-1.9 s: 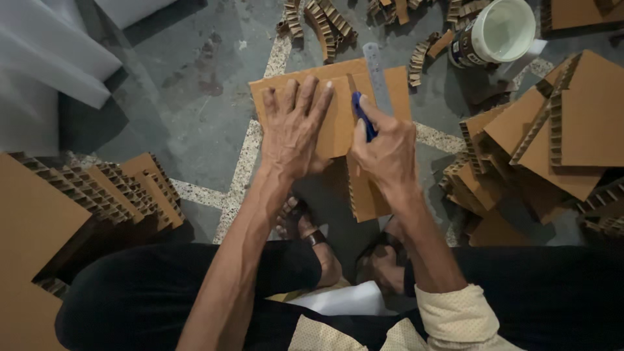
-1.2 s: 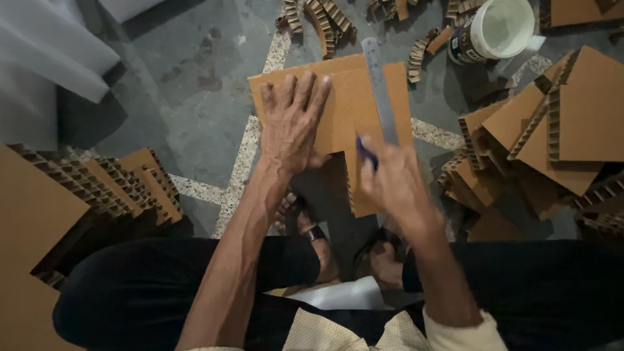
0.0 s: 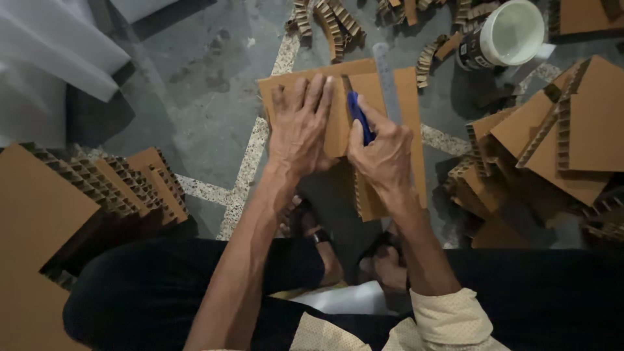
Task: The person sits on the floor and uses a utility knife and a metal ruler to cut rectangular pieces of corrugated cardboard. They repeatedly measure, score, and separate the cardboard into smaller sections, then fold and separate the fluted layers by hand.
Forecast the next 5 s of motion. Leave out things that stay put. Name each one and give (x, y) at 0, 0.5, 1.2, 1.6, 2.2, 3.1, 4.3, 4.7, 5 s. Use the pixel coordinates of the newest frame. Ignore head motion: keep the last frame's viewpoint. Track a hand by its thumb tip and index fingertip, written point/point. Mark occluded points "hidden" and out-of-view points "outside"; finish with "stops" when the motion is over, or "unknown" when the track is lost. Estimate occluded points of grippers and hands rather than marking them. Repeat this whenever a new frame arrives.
blue utility knife: (359, 116) (354, 107) (362, 173) (379, 213) (429, 222) (422, 208) (387, 114) (381, 183) (401, 216)
metal ruler: (393, 115) (393, 115) (393, 115) (393, 115) (402, 137) (404, 132) stops
L-shaped honeycomb cardboard piece: (341, 123) (339, 124) (350, 121) (353, 122) (357, 122) (347, 135) stops
left hand: (325, 157)/(325, 79) (324, 160)/(325, 80) (325, 161)/(323, 78) (326, 164)/(322, 80) (333, 169)/(322, 79) (351, 238)/(348, 163) (358, 242)/(354, 162) (354, 230)/(355, 163) (364, 241)/(351, 164)
right hand: (359, 121)/(362, 94) (357, 113)/(355, 97) (362, 180)/(363, 157) (381, 218)/(386, 194) (407, 219)/(415, 212) (412, 214)/(419, 189) (388, 123)/(387, 121) (382, 187)/(385, 165) (397, 213)/(402, 193)

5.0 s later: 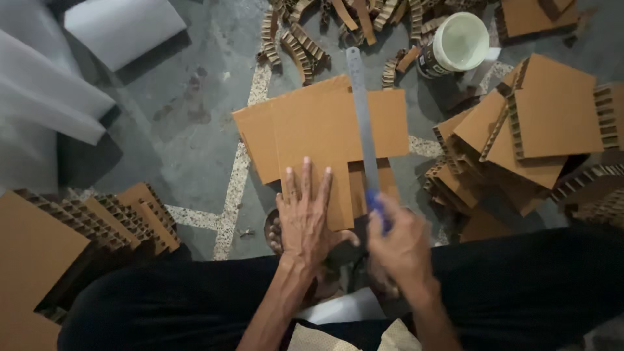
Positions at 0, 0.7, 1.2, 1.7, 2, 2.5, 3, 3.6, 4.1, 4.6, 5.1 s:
blue utility knife: (378, 210) (373, 180) (369, 180) (368, 181) (368, 181) (367, 180) (367, 180) (367, 179) (368, 180) (368, 180) (366, 136)
metal ruler: (366, 132) (358, 139) (352, 138) (352, 138) (352, 137) (351, 137) (352, 138) (352, 139) stops
L-shaped honeycomb cardboard piece: (320, 138) (335, 140) (334, 141) (333, 141) (334, 141) (334, 142) (335, 143) (338, 146) (338, 146) (339, 145) (327, 141)
left hand: (350, 239)/(326, 168) (345, 163)/(330, 90) (347, 165)/(329, 90) (345, 165)/(328, 90) (345, 165)/(329, 90) (345, 166)/(340, 96) (345, 165)/(341, 97) (343, 168)/(339, 95) (343, 168)/(339, 96) (342, 168)/(341, 97) (340, 157)/(341, 97)
right hand: (374, 207)/(376, 188) (362, 178)/(371, 167) (358, 179)/(368, 165) (357, 180)/(366, 166) (357, 179)/(367, 166) (356, 179)/(366, 165) (357, 179)/(366, 165) (358, 179)/(365, 166) (359, 179)/(364, 166) (358, 179)/(365, 166) (364, 140)/(372, 118)

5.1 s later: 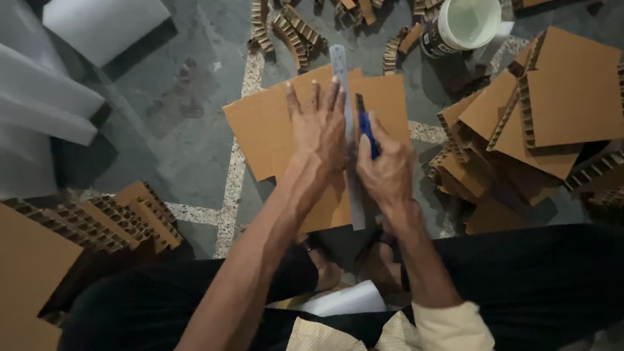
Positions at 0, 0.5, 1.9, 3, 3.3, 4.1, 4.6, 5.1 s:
blue utility knife: (368, 132) (362, 107) (413, 171) (361, 101) (361, 105) (371, 163) (369, 166) (358, 124)
metal ruler: (349, 137) (350, 130) (390, 134) (378, 110) stops
L-shaped honeycomb cardboard piece: (327, 137) (327, 134) (326, 132) (318, 124) (319, 125) (323, 122) (321, 124) (317, 125)
left hand: (341, 152)/(340, 88) (339, 152)/(342, 87) (340, 248)/(329, 154) (352, 243)/(334, 150) (352, 239)/(333, 150) (352, 234)/(335, 148) stops
right hand: (365, 136)/(374, 111) (359, 108)/(359, 90) (397, 166)/(412, 145) (358, 104)/(362, 100) (359, 107)/(363, 109) (367, 163)/(371, 144) (366, 164)/(371, 147) (355, 123)/(362, 101)

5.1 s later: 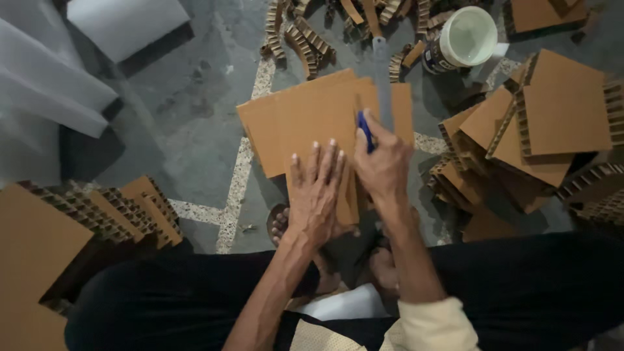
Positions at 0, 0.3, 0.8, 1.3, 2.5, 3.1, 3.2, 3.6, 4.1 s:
blue utility knife: (365, 130) (350, 120) (350, 120) (358, 137) (408, 192) (395, 188) (392, 180) (401, 167) (401, 167)
metal ruler: (385, 107) (385, 107) (385, 107) (385, 107) (403, 129) (369, 137) (367, 133) (373, 146) (373, 146)
L-shaped honeycomb cardboard piece: (324, 130) (321, 130) (320, 129) (324, 132) (337, 159) (274, 205) (274, 206) (292, 217) (328, 236)
left hand: (351, 232)/(339, 153) (349, 232)/(336, 151) (350, 233)/(336, 152) (336, 209)/(339, 148) (357, 161)/(323, 92) (249, 189)/(214, 180) (244, 196)/(215, 190) (256, 205)/(247, 202) (295, 217)/(290, 212)
right hand: (362, 129)/(369, 109) (352, 119)/(359, 99) (352, 120)/(358, 101) (356, 138)/(362, 134) (381, 188)/(397, 170) (376, 188)/(385, 162) (375, 179)/(380, 154) (385, 161)/(395, 138) (340, 276)/(343, 248)

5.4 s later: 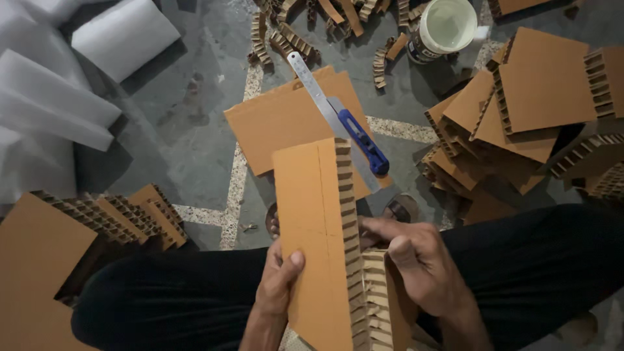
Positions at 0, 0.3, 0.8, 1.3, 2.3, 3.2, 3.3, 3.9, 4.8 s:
L-shaped honeycomb cardboard piece: (327, 244) (328, 245) (330, 245) (322, 239) (317, 264) (369, 256) (368, 257) (364, 270) (351, 287)
left hand: (297, 253)/(314, 236) (299, 253)/(315, 236) (303, 254)/(318, 237) (321, 266)/(307, 241) (318, 302)/(280, 255) (359, 329)/(353, 301) (359, 330)/(352, 301) (367, 320)/(361, 293) (339, 328)/(338, 299)
right hand: (395, 236)/(355, 224) (390, 232)/(368, 252) (393, 228)/(355, 250) (364, 214)/(362, 201) (365, 266)/(360, 215) (351, 277)/(352, 274) (352, 274)/(353, 271) (366, 275)/(360, 261) (374, 292)/(376, 243)

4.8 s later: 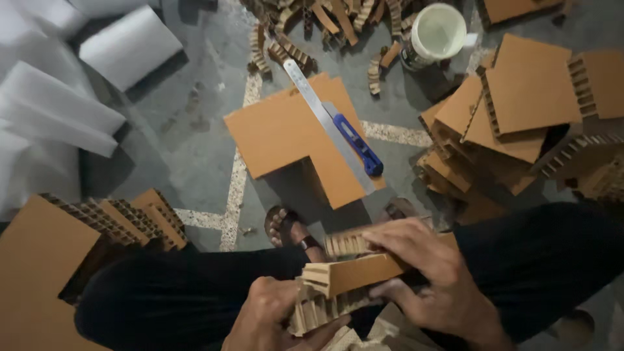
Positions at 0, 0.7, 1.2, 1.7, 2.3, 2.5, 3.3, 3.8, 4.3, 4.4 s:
L-shaped honeycomb cardboard piece: (351, 278) (358, 270) (349, 274) (348, 269) (347, 272) (345, 275) (339, 275) stops
left hand: (340, 318)/(339, 291) (352, 314)/(351, 273) (334, 313)/(333, 279) (331, 315)/(326, 286) (329, 315)/(325, 284) (329, 314)/(328, 283) (316, 317)/(310, 288) (308, 315)/(309, 287) (301, 319)/(302, 284) (302, 319)/(304, 287)
right hand: (373, 282)/(374, 236) (376, 248)/(380, 242) (388, 265)/(376, 236) (374, 269)/(385, 223) (396, 254)/(388, 233) (397, 256)/(388, 238) (405, 253)/(396, 235) (400, 248)/(396, 234) (416, 253)/(406, 230) (416, 250)/(406, 231)

